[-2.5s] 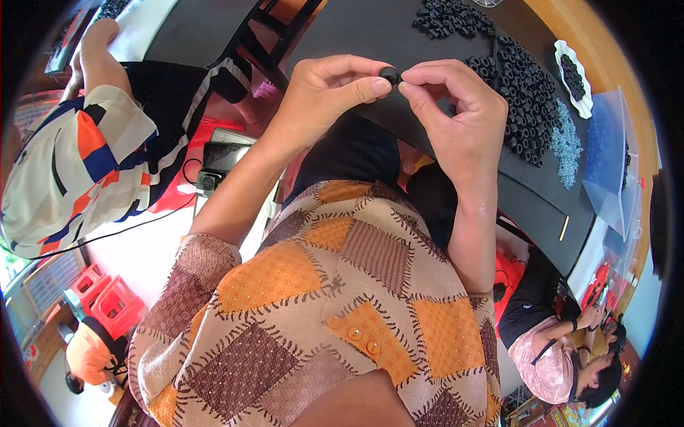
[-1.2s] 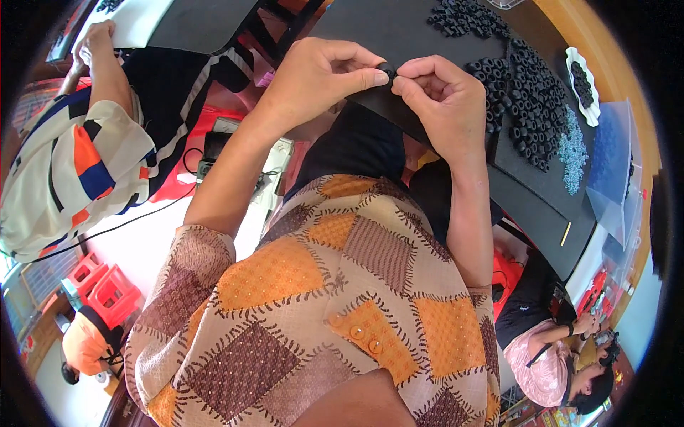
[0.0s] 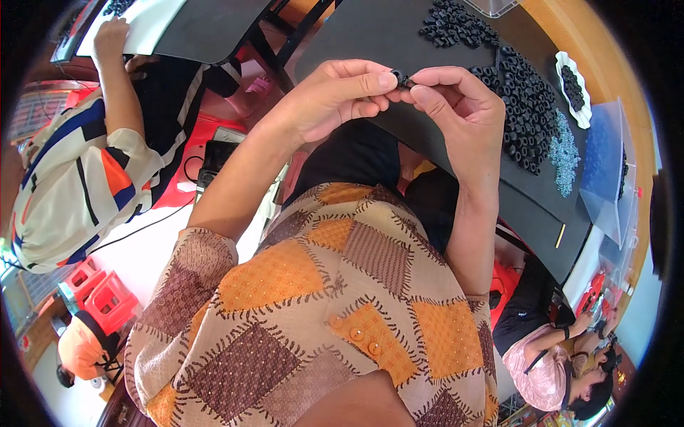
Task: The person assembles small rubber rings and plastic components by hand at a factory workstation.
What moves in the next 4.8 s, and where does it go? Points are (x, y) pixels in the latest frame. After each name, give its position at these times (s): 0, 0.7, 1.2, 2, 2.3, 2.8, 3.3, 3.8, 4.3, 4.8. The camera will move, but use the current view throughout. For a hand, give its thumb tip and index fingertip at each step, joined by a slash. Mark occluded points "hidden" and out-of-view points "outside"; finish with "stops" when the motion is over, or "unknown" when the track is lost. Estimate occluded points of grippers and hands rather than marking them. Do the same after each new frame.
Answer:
black rubber ring: (397, 78) (389, 76) (389, 78) (383, 78) (388, 78) (390, 78) (380, 90) (359, 94) (360, 103) (375, 104)
small black plastic insert: (409, 83) (401, 79) (401, 79) (395, 83) (408, 80) (403, 80) hidden hidden hidden hidden
left hand: (381, 76)/(397, 79) (374, 80)/(389, 74) (378, 84)/(387, 76) (369, 81)/(383, 76) (369, 80)/(385, 76) (377, 88)/(386, 74) (374, 100)/(378, 87) (350, 97)/(354, 83) (356, 106)/(363, 90) (368, 111)/(369, 95)
right hand: (415, 88)/(413, 78) (410, 85)/(406, 76) (408, 82)/(406, 76) (404, 88)/(403, 82) (413, 87)/(414, 79) (409, 89)/(413, 84) (394, 102)/(397, 98) (367, 101)/(373, 85) (370, 105)/(377, 98) (392, 80)/(394, 72)

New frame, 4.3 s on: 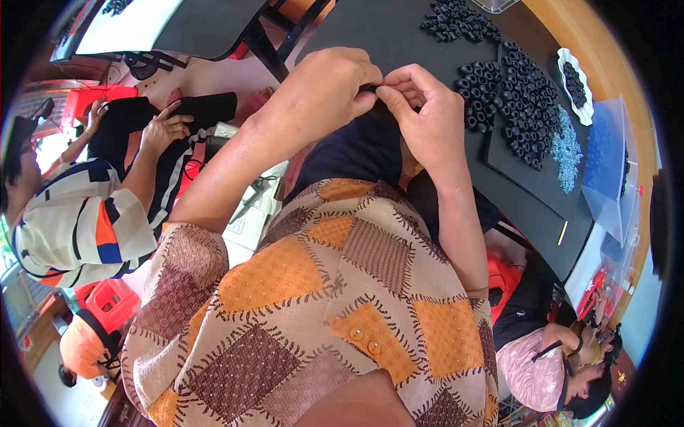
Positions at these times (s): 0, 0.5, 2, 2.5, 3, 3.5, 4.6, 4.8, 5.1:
black rubber ring: (372, 89) (386, 91) hidden hidden (396, 83) (400, 86) (433, 97) (452, 126) (587, 151)
left hand: (368, 92)/(375, 77) (380, 98)/(381, 82) (384, 96)/(384, 83) (393, 97)/(390, 84) (391, 93)/(391, 80) (395, 97)/(395, 86) (419, 90)/(420, 107) (405, 83)/(409, 87) (395, 79)/(402, 75)
right hand: (382, 91)/(389, 84) (405, 66)/(407, 59) (376, 15)/outside (416, 36)/(403, 28) (421, 32)/(426, 40) (436, 27)/(443, 41) (420, 108)/(431, 81) (444, 136)/(454, 116) (586, 159)/(592, 147)

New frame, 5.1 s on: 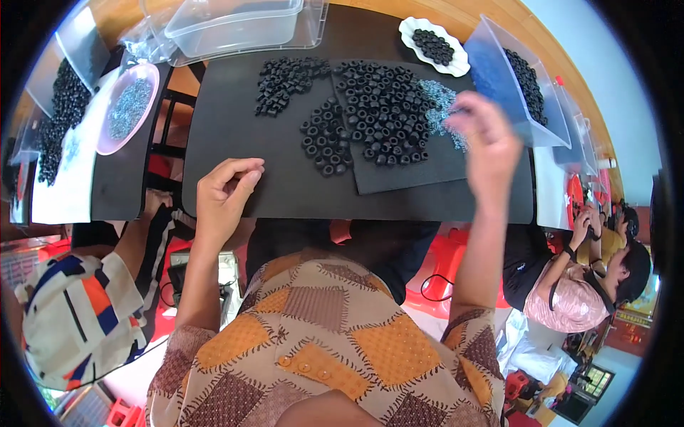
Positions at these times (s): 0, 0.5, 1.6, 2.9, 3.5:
left hand: (256, 174)/(260, 165) (257, 172)/(260, 160) (272, 173)/(273, 161) (273, 175)/(274, 160) (320, 175)/(316, 160)
right hand: (458, 118)/(458, 102) (476, 120)/(477, 116) (438, 131)/(441, 128) (445, 133)/(445, 128) (438, 134)/(443, 132)

